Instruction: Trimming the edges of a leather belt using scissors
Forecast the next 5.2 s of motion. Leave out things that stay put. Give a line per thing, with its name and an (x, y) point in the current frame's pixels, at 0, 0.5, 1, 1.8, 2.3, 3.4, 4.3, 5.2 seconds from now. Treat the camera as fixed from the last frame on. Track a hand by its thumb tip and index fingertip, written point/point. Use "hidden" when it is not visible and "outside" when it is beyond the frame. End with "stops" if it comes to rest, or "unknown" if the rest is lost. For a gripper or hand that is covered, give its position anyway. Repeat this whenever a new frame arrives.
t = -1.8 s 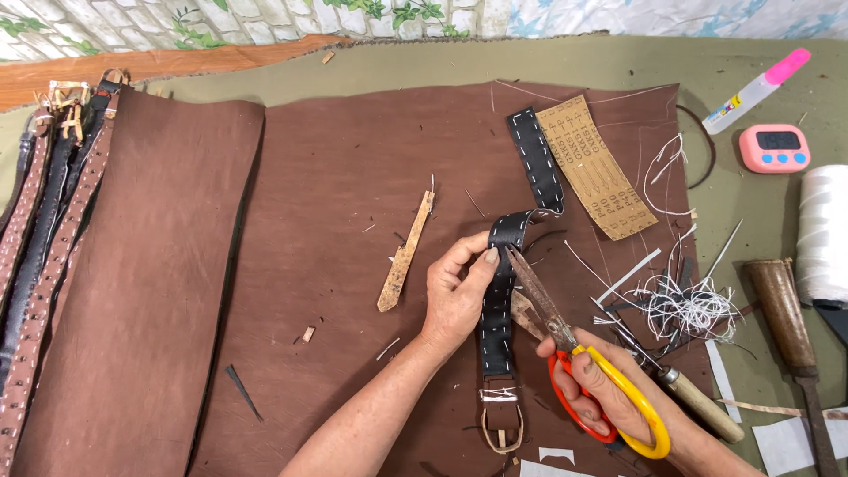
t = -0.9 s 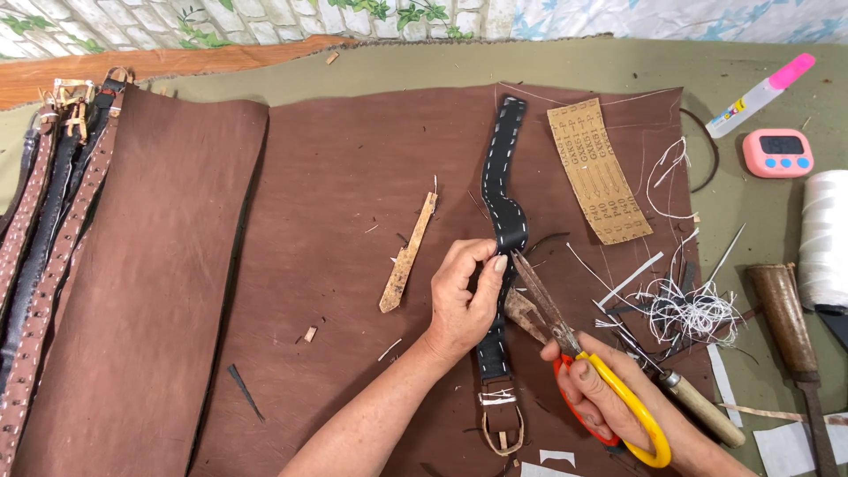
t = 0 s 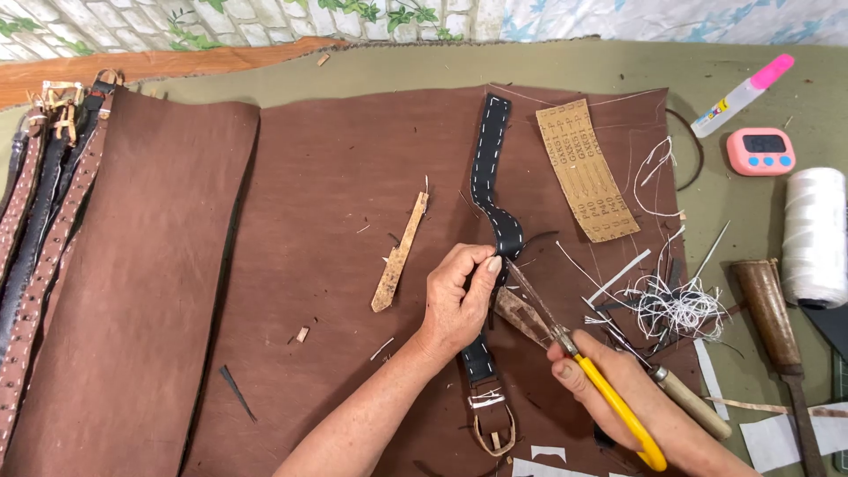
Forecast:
black and brown leather belt with white stitching: (507, 254) (506, 254) (507, 253) (499, 264) (503, 266) (509, 262) (486, 264) (502, 262)
left hand: (494, 260)/(500, 259) (494, 261)/(501, 261) (494, 262)/(502, 263) (488, 254)/(502, 253) (493, 259)/(508, 249) (502, 268)/(500, 267) (495, 267)/(495, 277) (492, 263)/(498, 243)
right hand: (556, 365)/(562, 370) (562, 356)/(548, 370) (564, 356)/(550, 372) (567, 351)/(548, 366) (575, 351)/(550, 364) (599, 346)/(553, 351) (579, 362)/(548, 379) (604, 357)/(552, 371)

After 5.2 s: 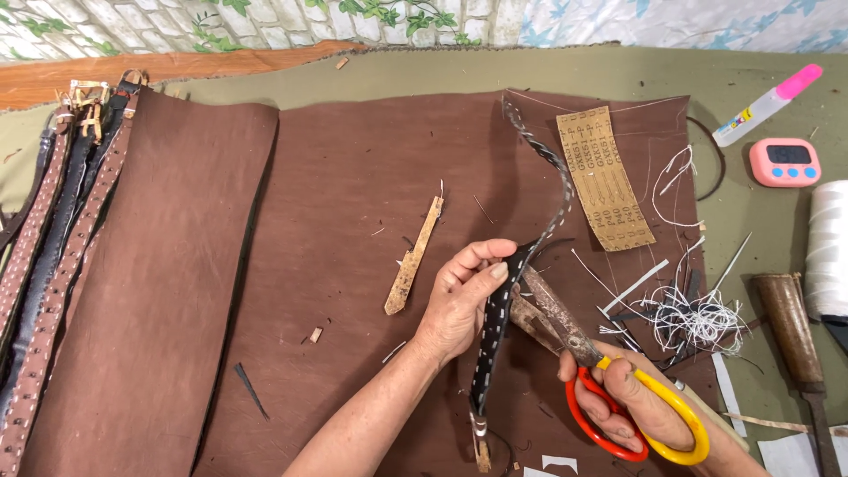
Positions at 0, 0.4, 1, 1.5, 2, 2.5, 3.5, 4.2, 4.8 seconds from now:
right hand: (617, 367)/(563, 379) (615, 371)/(561, 375) (623, 366)/(563, 369) (604, 378)/(549, 372) (581, 365)/(556, 371) (640, 343)/(568, 389) (586, 347)/(558, 386) (568, 366)/(559, 384) (598, 365)/(556, 374)

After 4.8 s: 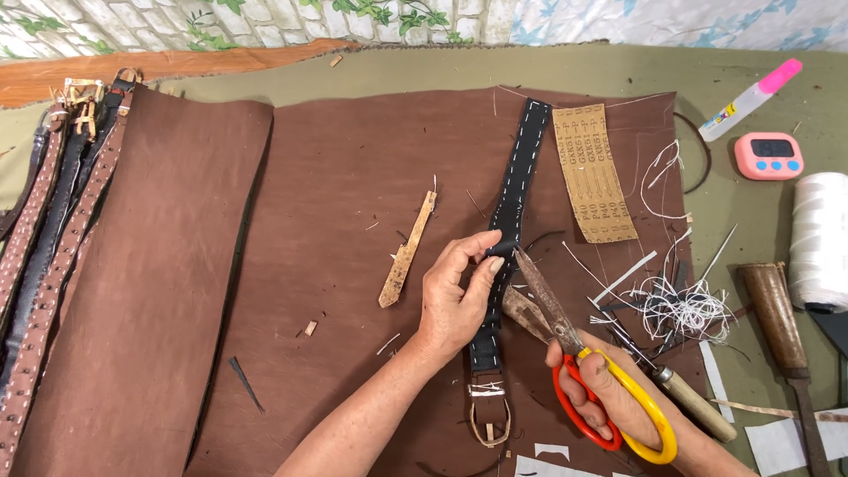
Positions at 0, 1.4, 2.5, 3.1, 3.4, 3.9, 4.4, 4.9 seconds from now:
left hand: (496, 260)/(496, 235) (498, 264)/(503, 243) (500, 272)/(510, 245) (489, 259)/(501, 242) stops
right hand: (589, 355)/(549, 367) (572, 357)/(549, 372) (564, 364)/(555, 384) (563, 361)/(552, 379) (586, 361)/(542, 372) stops

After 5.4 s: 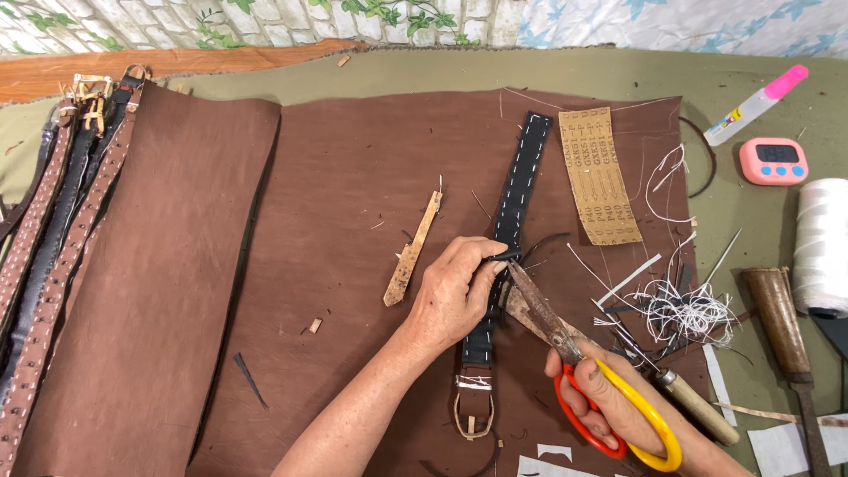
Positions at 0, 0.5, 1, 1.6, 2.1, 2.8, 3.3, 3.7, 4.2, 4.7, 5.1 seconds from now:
left hand: (488, 265)/(502, 247) (500, 265)/(501, 250) (501, 266)/(501, 252) (505, 270)/(508, 256) (508, 272)/(513, 261) (489, 278)/(509, 269) (483, 265)/(507, 257) (501, 263)/(492, 264) (518, 278)/(505, 296) (573, 313)/(548, 337) (571, 308)/(533, 339)
right hand: (579, 362)/(547, 374) (582, 359)/(547, 376) (579, 363)/(548, 376) (573, 363)/(553, 375) (564, 370)/(556, 372) (580, 360)/(567, 387) (557, 360)/(565, 381) (556, 358)/(565, 377) (553, 363)/(559, 372) (551, 364)/(565, 376) (548, 368)/(555, 371)

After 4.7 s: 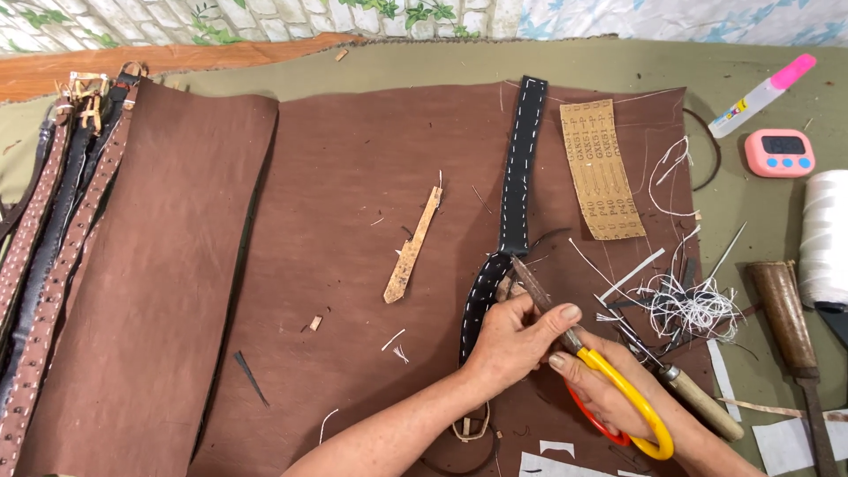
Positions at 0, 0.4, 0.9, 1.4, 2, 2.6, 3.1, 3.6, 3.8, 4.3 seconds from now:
black and brown leather belt with white stitching: (506, 256) (505, 256) (502, 261) (502, 266) (498, 265) (506, 269) (511, 275) stops
scissors with red and yellow handles: (574, 343) (571, 344) (568, 346) (569, 341) (573, 337) (572, 352) (573, 357) (570, 356) (570, 357) (566, 362)
left hand: (574, 310)/(549, 334) (573, 304)/(534, 335) (570, 310)/(555, 340) (503, 255)/(500, 265) (488, 244)/(495, 252) (496, 257)/(500, 256) (496, 265)/(500, 267) (500, 270)/(499, 275) (501, 271)/(498, 278) (503, 272)/(501, 283)
right hand: (552, 361)/(566, 373) (550, 365)/(556, 367) (549, 366)/(553, 368) (550, 357)/(555, 365) (603, 339)/(550, 361) (608, 339)/(557, 388) (607, 346)/(560, 395) (594, 355)/(547, 392) (595, 356)/(549, 393) (586, 365)/(540, 391)

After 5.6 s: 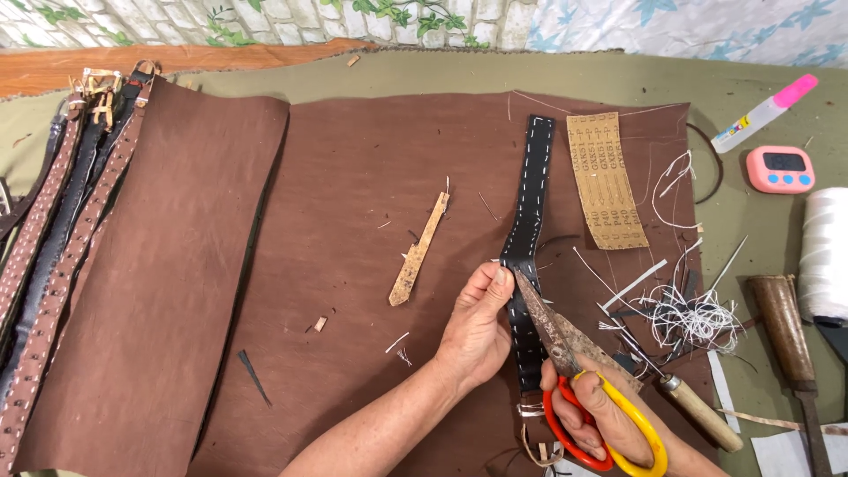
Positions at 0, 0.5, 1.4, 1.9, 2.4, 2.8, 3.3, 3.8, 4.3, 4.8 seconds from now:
black and brown leather belt with white stitching: (518, 281) (515, 282) (525, 284) (524, 286) (553, 293) (532, 294) (520, 292) (495, 280) stops
scissors with red and yellow handles: (570, 368) (583, 364) (582, 364) (589, 365) (603, 334) (579, 357) (592, 338) (567, 373) stops
left hand: (505, 275)/(511, 275) (503, 270)/(511, 263) (513, 274)/(523, 270) (516, 275)/(526, 272) (543, 303)/(540, 297) (525, 273)/(534, 292) (511, 270)/(523, 251) (503, 279)/(518, 267) (503, 276)/(525, 274) (501, 269)/(524, 273)
right hand: (586, 377)/(543, 385) (627, 373)/(555, 385) (621, 368)/(554, 392) (607, 369)/(569, 399) (566, 363)/(578, 365) (547, 384)/(559, 378) (586, 348)/(564, 352) (565, 393)/(541, 384) (567, 397)/(544, 391) (564, 390)/(549, 388)

